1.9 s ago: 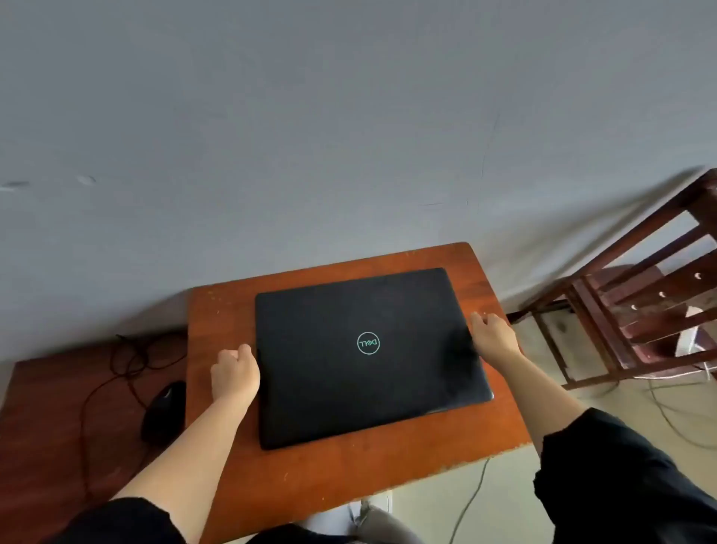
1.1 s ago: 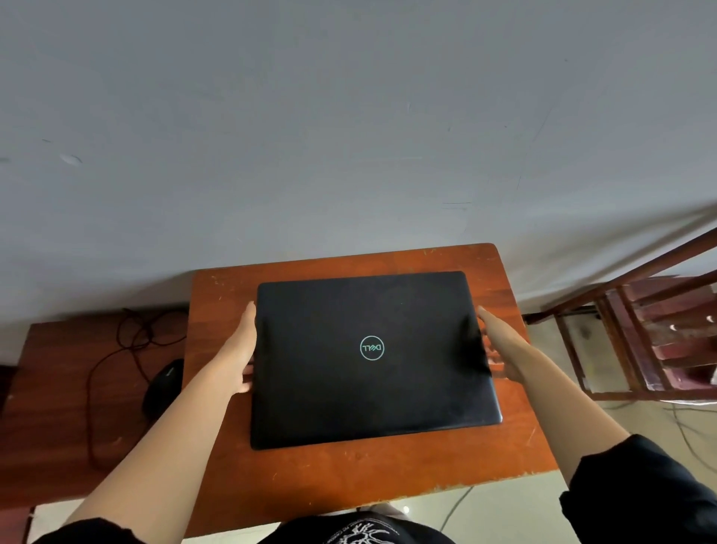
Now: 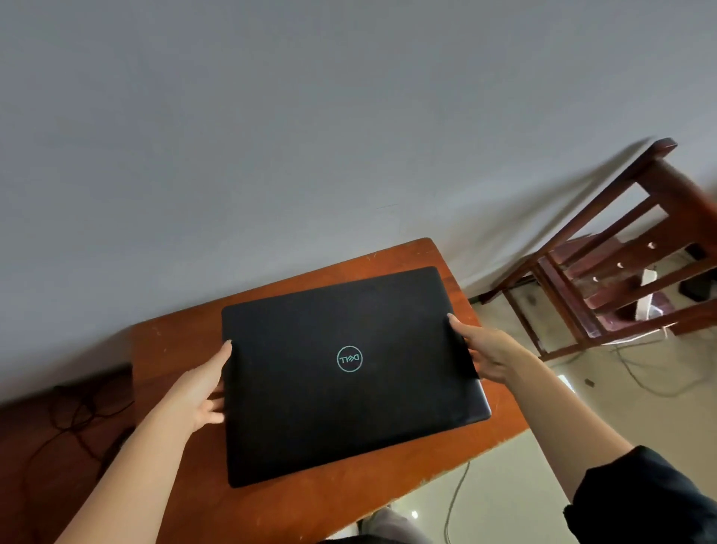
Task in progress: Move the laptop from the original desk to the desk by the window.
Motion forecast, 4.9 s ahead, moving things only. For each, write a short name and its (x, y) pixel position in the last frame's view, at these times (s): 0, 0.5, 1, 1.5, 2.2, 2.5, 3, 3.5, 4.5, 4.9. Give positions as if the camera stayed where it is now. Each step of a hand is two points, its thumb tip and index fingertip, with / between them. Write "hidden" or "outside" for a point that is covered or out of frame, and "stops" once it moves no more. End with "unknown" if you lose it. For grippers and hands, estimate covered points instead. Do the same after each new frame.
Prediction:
black Dell laptop: (350, 370) (476, 384) outside outside outside outside outside outside outside outside
left hand: (238, 344)/(223, 366) (394, 315)/(367, 320) outside/(675, 383) outside outside outside outside outside outside outside
right hand: (441, 320)/(443, 336) (616, 392)/(602, 403) outside outside outside outside outside outside outside outside

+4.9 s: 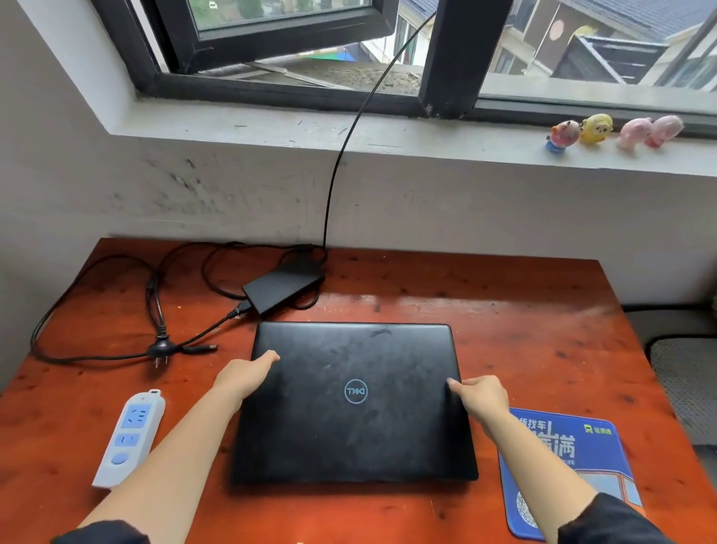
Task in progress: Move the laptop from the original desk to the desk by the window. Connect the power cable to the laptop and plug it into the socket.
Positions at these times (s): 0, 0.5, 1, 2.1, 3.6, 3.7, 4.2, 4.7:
left hand: (276, 352)/(253, 373) (281, 379)/(244, 373) (243, 395)/(242, 390) (195, 333)/(201, 347) (228, 337)/(229, 339) (228, 337)/(228, 339) (232, 332)/(234, 342) (238, 331)/(229, 344)
right hand: (449, 378)/(455, 389) (443, 390)/(453, 402) (332, 370)/(345, 346) (208, 344)/(218, 344) (287, 315)/(295, 326) stops

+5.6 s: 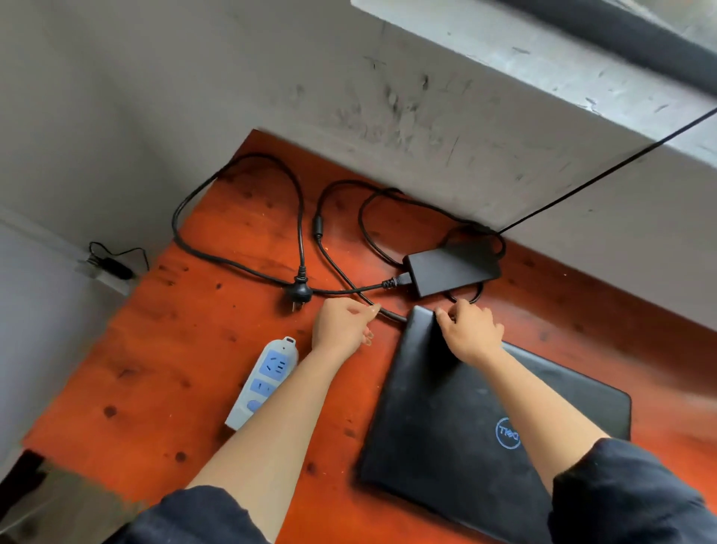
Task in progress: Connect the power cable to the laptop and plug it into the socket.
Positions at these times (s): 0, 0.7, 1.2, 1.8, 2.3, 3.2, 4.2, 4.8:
black power cable with adapter: (361, 289) (367, 288) (355, 299) (347, 302) (345, 305) (340, 311) stops
left hand: (381, 303)/(377, 317) (259, 359)/(249, 350) (274, 392)/(250, 371) (274, 390)/(248, 370) (273, 391)/(248, 371) (268, 393)/(245, 373) (269, 392)/(251, 374) (273, 392)/(258, 383)
right hand: (442, 306)/(453, 322) (285, 270)/(305, 278) (268, 310)/(284, 320) (276, 330)/(283, 337) (260, 335)/(262, 338) (268, 366)/(272, 361) (263, 364)/(267, 356) (280, 362)/(271, 366)

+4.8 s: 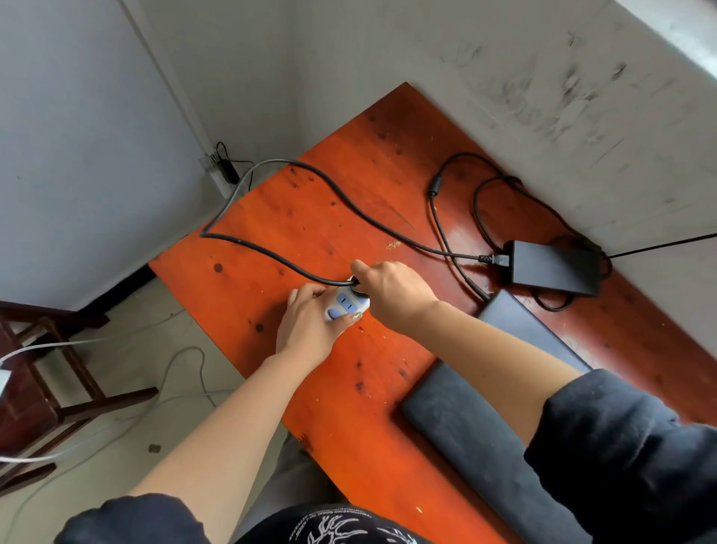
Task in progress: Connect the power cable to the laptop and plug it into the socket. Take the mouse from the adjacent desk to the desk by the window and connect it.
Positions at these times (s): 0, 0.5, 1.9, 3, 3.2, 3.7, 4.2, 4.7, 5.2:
black power cable with adapter: (448, 254) (441, 254) (431, 253) (449, 266) stops
left hand: (356, 306)/(341, 296) (354, 308)/(344, 291) (355, 309)/(347, 287) (284, 328)/(279, 307) (223, 371)/(219, 347) outside outside unknown
right hand: (374, 282)/(369, 280) (354, 273)/(383, 289) (375, 292)/(371, 301) (334, 321)/(345, 334) (286, 350)/(296, 351) outside outside unknown

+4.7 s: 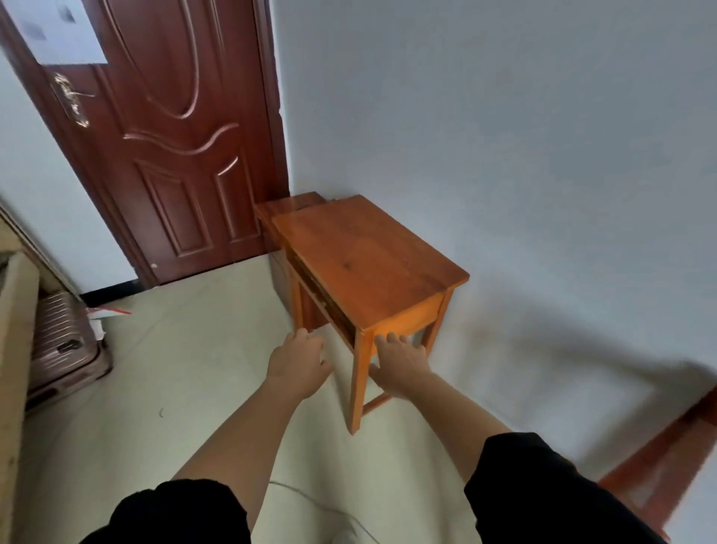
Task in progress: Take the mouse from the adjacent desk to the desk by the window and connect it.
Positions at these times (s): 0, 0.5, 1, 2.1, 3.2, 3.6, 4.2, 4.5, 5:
black wired mouse: hidden hidden (278, 179) (314, 220) (291, 193) (294, 158) (323, 168) (320, 221) (344, 396)
left hand: (326, 352)/(320, 344) (262, 232)/(260, 229) (240, 191)/(242, 191) (311, 225)/(314, 219) (291, 201)/(290, 201) (292, 160)/(294, 161) (301, 155)/(316, 158) (292, 207)/(313, 204) (299, 380)/(343, 377)
right hand: (370, 361)/(377, 344) (291, 245)/(294, 238) (264, 194)/(270, 193) (322, 206)/(336, 214) (300, 217)/(305, 221) (307, 172)/(303, 174) (309, 170)/(307, 176) (287, 226)/(282, 230) (258, 438)/(254, 440)

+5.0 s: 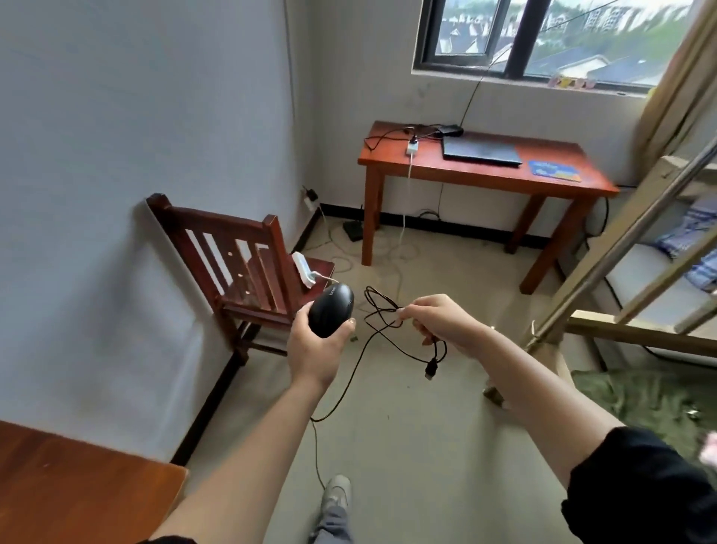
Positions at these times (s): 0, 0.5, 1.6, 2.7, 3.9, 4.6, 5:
black wired mouse: (330, 310) (417, 186) (529, 128) (554, 147) (558, 146) (555, 135) hidden
left hand: (354, 318)/(327, 300) (428, 201)/(412, 195) (531, 138)/(528, 142) (556, 158)/(546, 162) (560, 160)/(538, 154) (533, 111)/(531, 110) (491, 103)/(491, 105)
right hand: (399, 312)/(400, 325) (458, 205)/(456, 214) (563, 135)/(561, 140) (582, 104)/(581, 106) (570, 103)/(568, 106) (533, 88)/(532, 87) (499, 92)/(496, 94)

